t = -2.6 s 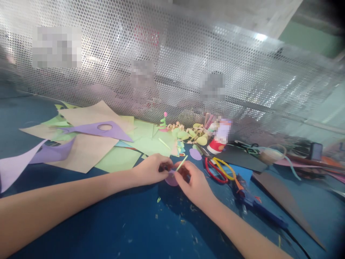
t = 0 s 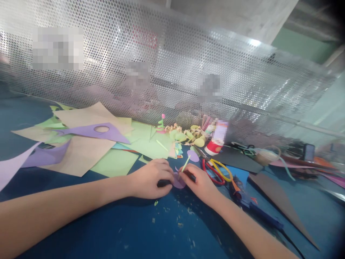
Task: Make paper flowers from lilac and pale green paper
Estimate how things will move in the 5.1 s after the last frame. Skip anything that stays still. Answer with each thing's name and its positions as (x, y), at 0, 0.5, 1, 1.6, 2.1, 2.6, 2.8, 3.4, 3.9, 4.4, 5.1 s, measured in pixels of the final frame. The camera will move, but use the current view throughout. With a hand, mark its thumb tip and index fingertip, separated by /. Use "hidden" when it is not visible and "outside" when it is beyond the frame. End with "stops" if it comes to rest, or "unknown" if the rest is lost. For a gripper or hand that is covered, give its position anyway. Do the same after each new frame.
thin pale green paper stick: (162, 145) (162, 145) (162, 145) hidden hidden (173, 133) (172, 133) (173, 138) (177, 132) (177, 137) hidden
left hand: (171, 185)/(178, 187) (170, 185)/(178, 186) (164, 160)/(166, 163) (163, 151)/(165, 148) (164, 143)/(167, 144) (175, 136)/(173, 139) (176, 138)/(173, 139) (174, 133)/(173, 135) (179, 134)/(181, 137) (179, 134)/(179, 141) (179, 179)/(183, 172)
right hand: (182, 173)/(180, 176) (189, 168)/(185, 171) (210, 152)/(204, 160) (198, 155)/(196, 156) (180, 149)/(177, 140) (187, 139)/(182, 136) (174, 141)/(172, 142) (174, 143)/(171, 141) (177, 135)/(175, 127) (177, 138)/(176, 144) (203, 137)/(202, 129)

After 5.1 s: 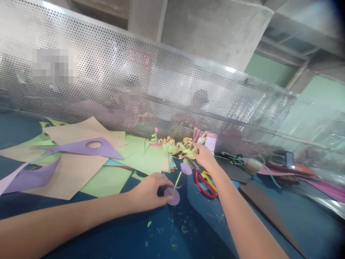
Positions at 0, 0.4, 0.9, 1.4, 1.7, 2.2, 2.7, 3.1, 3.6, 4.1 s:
large pale green paper sheet: (144, 156) (144, 156) (144, 156) (144, 156) (144, 156) (144, 156) (150, 157) (142, 145) (157, 150) (162, 147)
left hand: (172, 197)/(176, 189) (174, 191)/(175, 193) (169, 196)/(173, 181) (166, 187)/(169, 177) (167, 186)/(169, 175) (148, 159)/(147, 158) (143, 169)/(143, 166) (138, 133)/(135, 138) (154, 151)/(155, 155) (136, 160)/(142, 154)
right hand: (194, 151)/(193, 143) (197, 147)/(195, 147) (194, 154)/(192, 154) (186, 153)/(188, 152) (186, 151)/(187, 152) (187, 149)/(186, 153) (186, 154)/(185, 160) (188, 154)/(187, 159) (174, 159)/(172, 137) (189, 147)/(186, 144)

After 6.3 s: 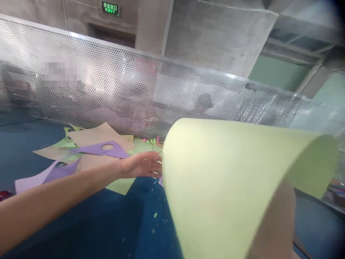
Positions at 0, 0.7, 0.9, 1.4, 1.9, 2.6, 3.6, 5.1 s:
large pale green paper sheet: (229, 180) (155, 201) (154, 192) (151, 189) (153, 188) (153, 188) (151, 189) (154, 186)
left hand: (160, 154)/(169, 165) (152, 190)/(152, 182) (158, 251)/(161, 227) (156, 225)/(156, 235) (152, 217)/(162, 223) (153, 223)/(160, 230) (177, 243)/(186, 226) (152, 221)/(156, 222)
right hand: (254, 148)/(249, 121) (201, 233)/(194, 220) (194, 240)/(191, 222) (187, 228)/(185, 229) (187, 218)/(193, 224) (187, 219)/(194, 222) (193, 219)/(194, 214) (197, 221)/(190, 227)

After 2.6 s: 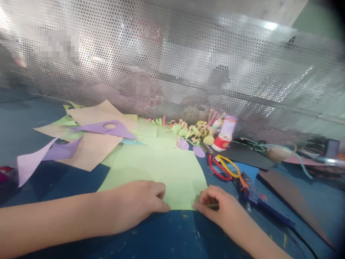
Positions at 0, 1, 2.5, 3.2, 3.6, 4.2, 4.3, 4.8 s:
left hand: (157, 208)/(166, 216) (186, 232)/(197, 213) (156, 207)/(161, 207) (143, 209)/(150, 207) (133, 207)/(137, 206) (134, 209)/(142, 212) (133, 210)/(142, 212) (133, 210)/(141, 215)
right hand: (197, 204)/(204, 208) (204, 204)/(205, 199) (209, 208)/(201, 213) (168, 204)/(171, 206) (167, 204)/(170, 206) (169, 205)/(164, 206) (170, 207)/(158, 209) (168, 210)/(152, 214)

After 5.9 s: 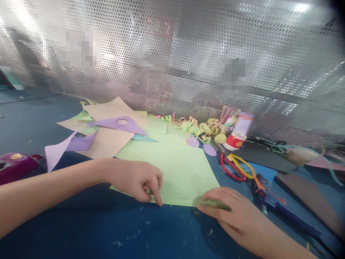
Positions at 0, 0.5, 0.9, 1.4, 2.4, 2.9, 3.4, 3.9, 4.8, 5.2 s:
left hand: (147, 198)/(163, 208) (148, 198)/(165, 207) (152, 199)/(168, 208) (148, 202)/(154, 200) (137, 197)/(145, 198) (137, 197)/(145, 200) (133, 196)/(144, 200) (129, 195)/(134, 193) (134, 200)/(134, 193) (122, 200)/(133, 188)
right hand: (219, 214)/(197, 207) (243, 219)/(223, 210) (229, 202)/(216, 195) (174, 195)/(173, 197) (173, 196)/(167, 197) (175, 200)/(157, 202) (170, 204)/(150, 202) (170, 205)/(150, 202) (163, 205)/(139, 202) (162, 204)/(139, 202)

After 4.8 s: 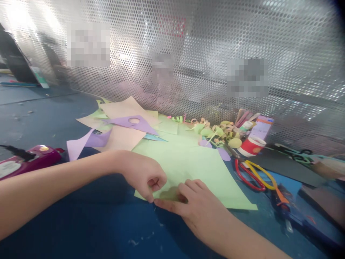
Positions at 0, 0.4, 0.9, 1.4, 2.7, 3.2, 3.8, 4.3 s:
large pale green paper sheet: (187, 168) (187, 167) (187, 168) (186, 169) (187, 170) (186, 171) (213, 124) (198, 172)
left hand: (152, 201)/(151, 194) (140, 200)/(149, 188) (133, 200)/(149, 188) (134, 199)/(151, 189) (136, 198)/(151, 189) (132, 200)/(150, 191) (166, 82)/(182, 92) (167, 106)/(186, 127)
right hand: (179, 208)/(156, 203) (179, 208)/(157, 203) (191, 208)/(169, 205) (245, 221)/(219, 209) (271, 224)/(259, 216) (215, 215)/(205, 204) (334, 137)/(300, 136) (241, 155)/(242, 158)

